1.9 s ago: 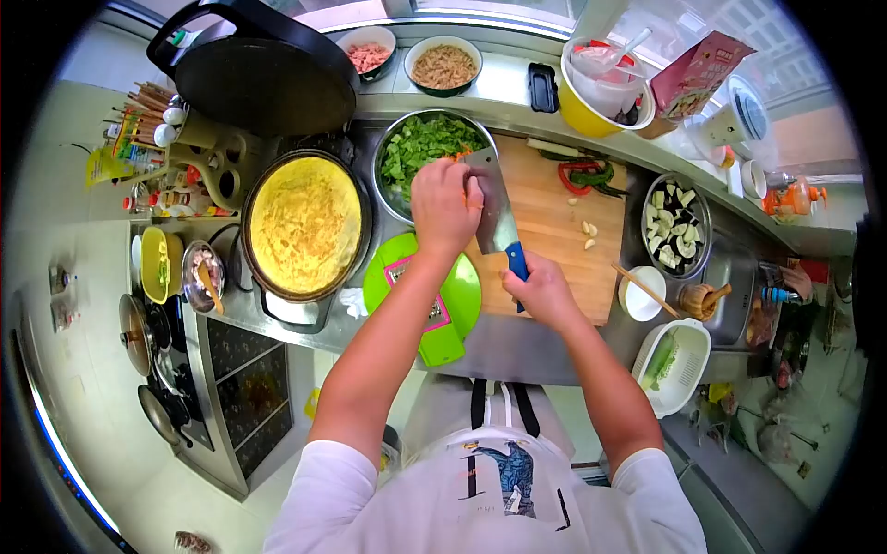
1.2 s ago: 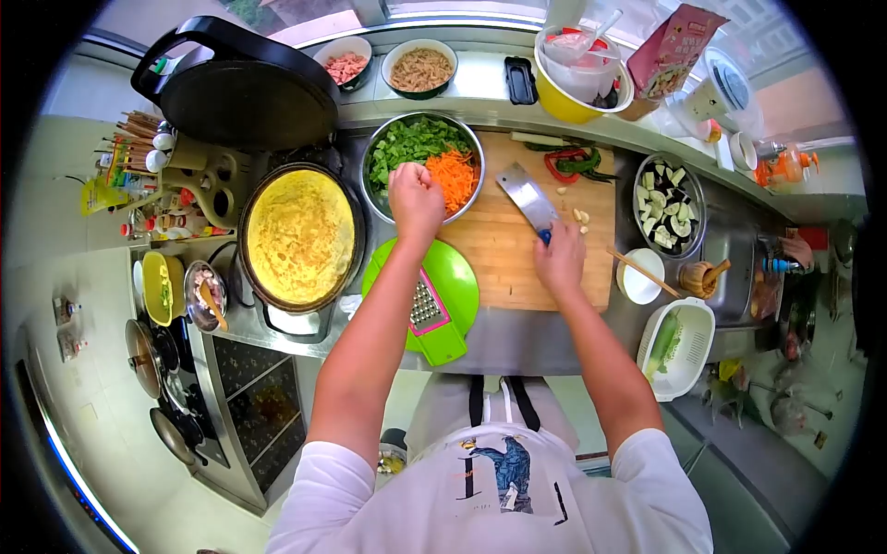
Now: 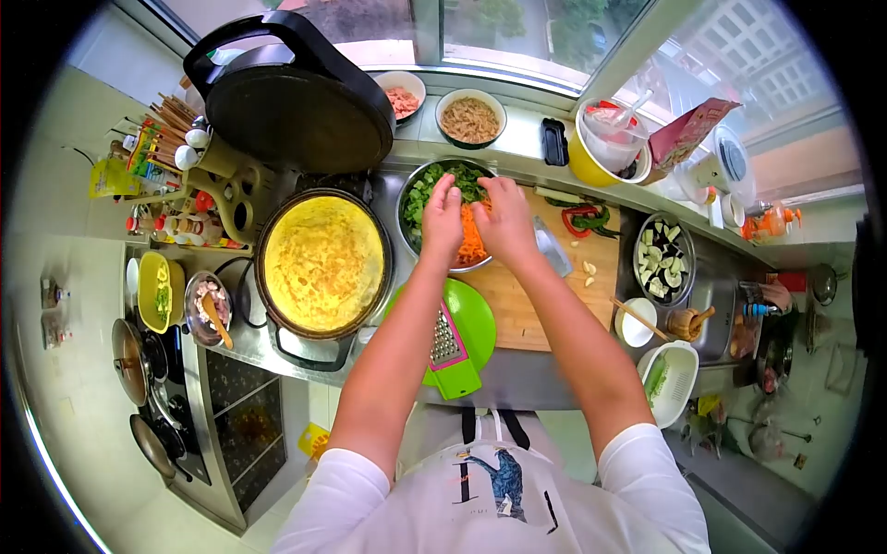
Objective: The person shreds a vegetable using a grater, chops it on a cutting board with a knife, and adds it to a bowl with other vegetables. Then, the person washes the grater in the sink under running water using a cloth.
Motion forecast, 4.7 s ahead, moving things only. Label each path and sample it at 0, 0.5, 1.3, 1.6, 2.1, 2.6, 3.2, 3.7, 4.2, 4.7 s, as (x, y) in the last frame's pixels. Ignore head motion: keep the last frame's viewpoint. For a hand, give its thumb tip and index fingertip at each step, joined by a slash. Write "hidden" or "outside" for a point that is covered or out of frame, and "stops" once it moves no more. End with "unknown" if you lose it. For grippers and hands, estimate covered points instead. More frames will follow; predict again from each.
cleaver with blue handle: (553, 251) (553, 251) (546, 277) (579, 343) (592, 317) stops
round green grater with pink-framed blade: (443, 334) (443, 334) (443, 334) (443, 334) (442, 329) (483, 338) (532, 292) (549, 294) (555, 293) (545, 289)
pale green zucchini: (656, 378) (656, 378) (656, 378) (656, 378) (656, 378) (656, 378) (656, 378) (656, 378) (657, 385) (680, 388)
left hand: (461, 188)/(453, 173) (382, 225)/(416, 213) (417, 372)/(418, 377) (419, 371)/(416, 376) (415, 372)/(417, 372) (460, 383)/(463, 375) (527, 334)/(528, 325) (529, 320)/(522, 321) (536, 314)/(525, 313) (528, 313)/(514, 315)
right hand: (480, 205)/(486, 176) (508, 274)/(512, 265) (555, 324)/(566, 317) (565, 384)/(579, 377) (556, 347)/(564, 341) (532, 358)/(528, 358) (572, 326)/(566, 324) (657, 377)/(654, 382) (649, 377)/(650, 374) (680, 379)/(673, 378)

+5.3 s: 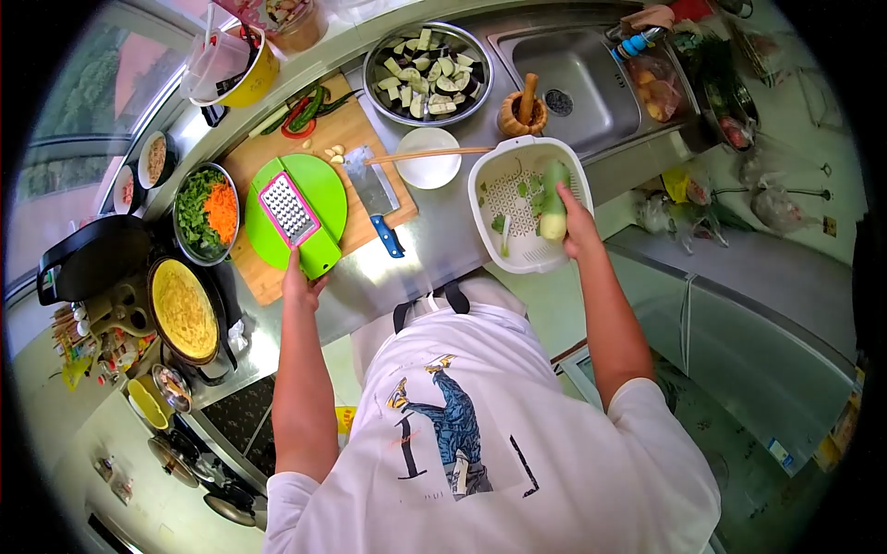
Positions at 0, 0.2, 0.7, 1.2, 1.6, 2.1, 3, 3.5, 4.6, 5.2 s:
pale green zucchini: (554, 199) (547, 205) (564, 205) (608, 216) (617, 239) (621, 238) (511, 204) (504, 201) (328, 215) (328, 215)
bunch of green leaves and stalk scraps: (520, 205) (520, 205) (520, 205) (520, 205) (532, 212) (461, 210) (292, 218) (195, 219) (220, 221) (218, 214)
left hand: (294, 244)/(306, 252) (291, 246)/(305, 257) (339, 230)/(338, 230) (510, 232)/(502, 232) (551, 206)/(552, 188) (548, 221)/(548, 218) (256, 210)/(258, 209) (170, 213)/(174, 211) (175, 242)/(177, 239) (170, 231)/(173, 227)
right hand: (562, 183)/(544, 189) (549, 188)/(542, 195) (563, 191)/(557, 199) (605, 216)/(594, 211) (607, 244)/(598, 239) (612, 244)/(605, 237) (517, 193)/(530, 192) (515, 192)/(534, 196) (179, 235)/(185, 233) (173, 219)/(178, 221)

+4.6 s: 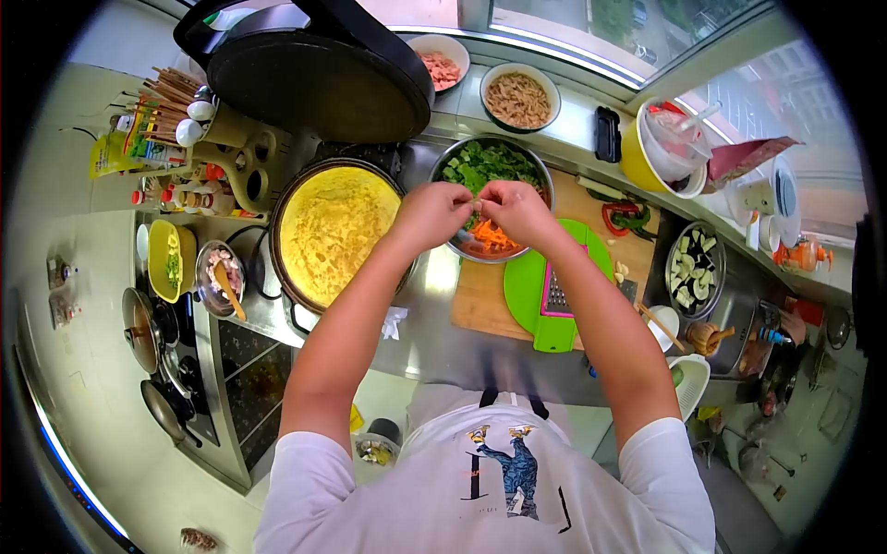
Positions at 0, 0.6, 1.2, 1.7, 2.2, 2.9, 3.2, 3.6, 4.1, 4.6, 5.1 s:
bunch of green leaves and stalk scraps: (474, 205) (476, 194) (470, 197) (467, 190) (467, 195) (467, 193) (473, 194) (478, 193) (475, 200) (478, 200) (469, 186)
left hand: (471, 204)/(465, 199) (467, 183)/(466, 178) (468, 201)/(463, 199) (469, 189)/(469, 183) (456, 184)/(459, 176) (460, 182)/(457, 182) (468, 191)/(467, 186) (469, 181)/(468, 177) (469, 195)/(465, 195) (471, 203)/(466, 204) (453, 186)/(454, 184)
right hand: (479, 202)/(481, 205) (489, 180)/(487, 185) (469, 194)/(475, 203) (473, 188)/(474, 189) (482, 183)/(478, 185) (477, 180)/(476, 185) (475, 184)/(474, 188) (484, 178)/(485, 185) (477, 190)/(477, 198) (484, 194)/(483, 203) (497, 178)/(488, 164)

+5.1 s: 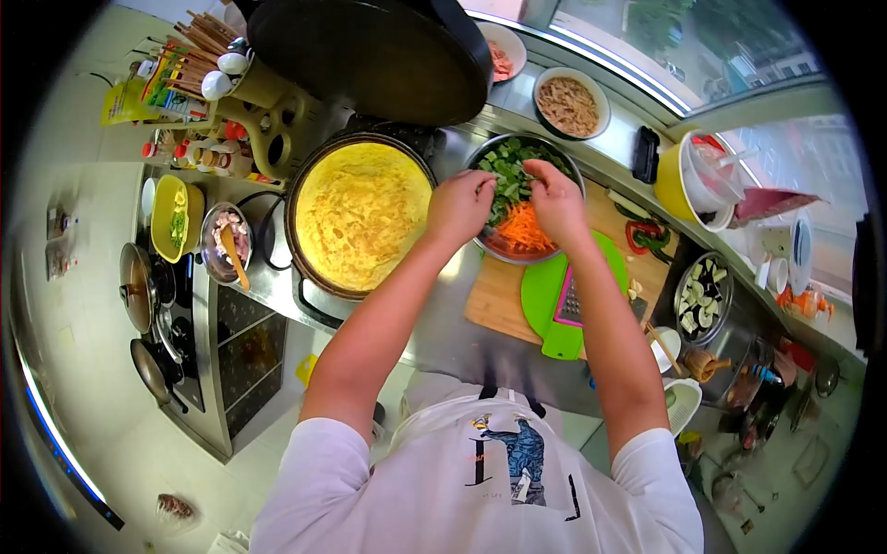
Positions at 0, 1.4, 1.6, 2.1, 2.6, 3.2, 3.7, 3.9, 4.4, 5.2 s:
pale green zucchini: hidden (683, 433) (690, 440) (701, 460) (694, 467) (698, 463) (698, 463) (698, 462) (682, 451) (681, 431)
small pinch of cilantro leaves: hidden (604, 381) (604, 381) (604, 381) (604, 381) (608, 386) (611, 370) (612, 363) (616, 340) (466, 155)
left hand: (492, 181)/(492, 179) (550, 317)/(537, 324) (550, 317)/(536, 323) (645, 416)/(645, 414) (636, 405)/(633, 399) (645, 421)/(645, 418) (653, 388)/(653, 385) (654, 385)/(653, 380) (677, 390)/(672, 391) (508, 179)/(494, 180)
right hand: (535, 179)/(528, 164) (666, 405)/(660, 405) (678, 415)/(669, 408) (690, 440)/(681, 428) (670, 446)/(662, 439) (670, 443)/(663, 439) (673, 439)/(666, 434) (674, 439)/(667, 434) (674, 436)/(665, 430) (684, 413)/(678, 404)

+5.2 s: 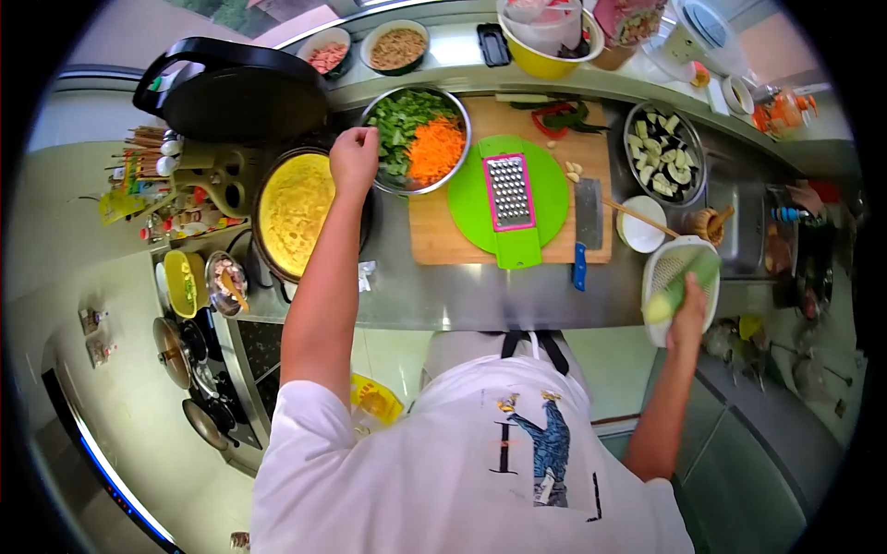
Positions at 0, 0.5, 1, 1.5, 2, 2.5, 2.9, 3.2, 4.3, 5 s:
pale green zucchini: (681, 288) (575, 232) (606, 267) (617, 251) (573, 216) (539, 235) (531, 226) (524, 227) (509, 179) (507, 152)
left hand: (373, 127)/(369, 135) (509, 247)/(495, 259) (502, 239)/(491, 241) (504, 235)/(502, 233) (503, 230)/(501, 230) (501, 226)/(505, 228) (499, 220)/(502, 221) (501, 215)/(504, 218) (498, 216)/(501, 218) (492, 216)/(497, 219)
right hand: (692, 276)/(684, 272) (584, 209)/(560, 218) (628, 266)/(583, 247) (630, 222)/(598, 234) (578, 218)/(578, 201) (557, 231)/(559, 230) (532, 247)/(539, 207) (527, 250)/(534, 210) (509, 196)/(520, 167) (510, 167)/(518, 139)

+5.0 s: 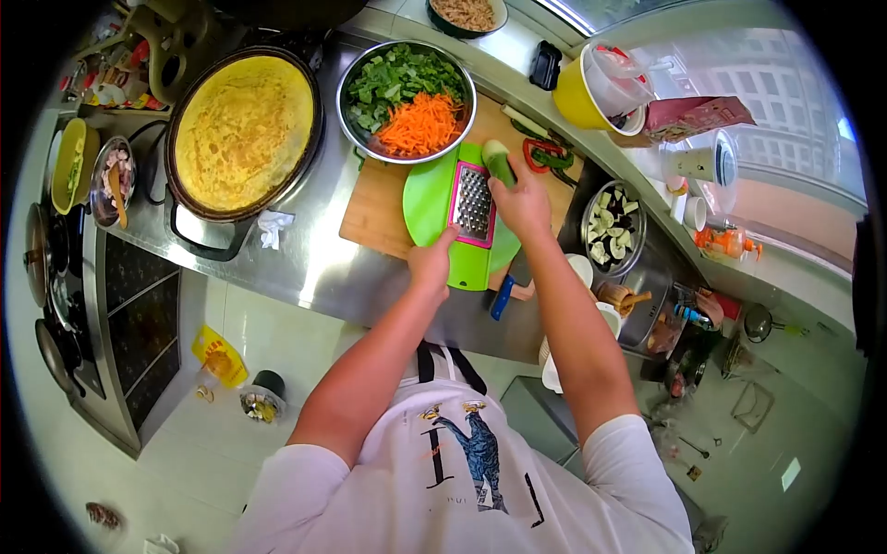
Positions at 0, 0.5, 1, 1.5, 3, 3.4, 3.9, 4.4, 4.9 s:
pale green zucchini: (499, 166) (496, 169) (493, 187) (491, 214) (472, 162) (471, 188) (478, 186) (488, 222) (490, 190)
right hand: (496, 183)/(514, 160) (496, 195)/(503, 159) (494, 213)/(503, 176) (501, 209)/(505, 202) (469, 174)/(486, 159) (468, 204)/(487, 182) (473, 198)/(492, 179) (494, 220)/(504, 212) (484, 188)/(502, 176)

